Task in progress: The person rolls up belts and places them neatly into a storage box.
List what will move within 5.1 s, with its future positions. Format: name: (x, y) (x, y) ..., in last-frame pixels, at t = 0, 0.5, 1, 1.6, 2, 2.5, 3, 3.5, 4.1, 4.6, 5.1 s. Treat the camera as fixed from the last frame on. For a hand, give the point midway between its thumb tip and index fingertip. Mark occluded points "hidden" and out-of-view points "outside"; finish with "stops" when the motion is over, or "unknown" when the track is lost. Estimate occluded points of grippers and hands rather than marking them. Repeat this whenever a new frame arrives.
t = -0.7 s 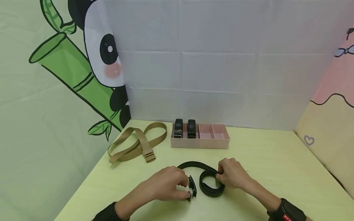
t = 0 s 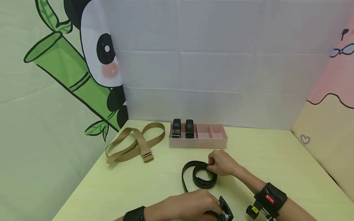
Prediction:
black leather belt: (204, 177) (203, 183) (202, 183) (197, 186) (199, 188) (199, 189) (207, 192) (208, 194) (207, 193) (206, 192) (211, 180)
left hand: (212, 218) (200, 167) (200, 168) (194, 170) (189, 176) (190, 177) (195, 185) (198, 182) (197, 174) (193, 178) (196, 169)
right hand: (205, 168) (203, 169) (203, 170) (214, 206) (224, 180) (224, 193) (213, 173) (200, 176) (202, 181) (203, 181) (205, 166)

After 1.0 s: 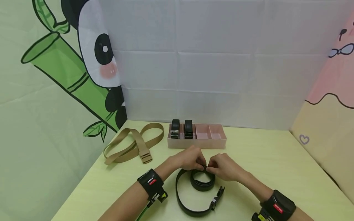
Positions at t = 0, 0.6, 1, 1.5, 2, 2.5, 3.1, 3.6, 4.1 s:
black leather belt: (201, 184) (196, 187) (198, 188) (198, 190) (206, 192) (207, 194) (206, 194) (205, 193) (210, 181)
left hand: (199, 168) (193, 171) (188, 176) (189, 178) (194, 186) (197, 183) (196, 174) (192, 178) (195, 169)
right hand: (202, 170) (213, 207) (223, 181) (223, 194) (212, 174) (199, 176) (201, 181) (202, 182) (204, 166)

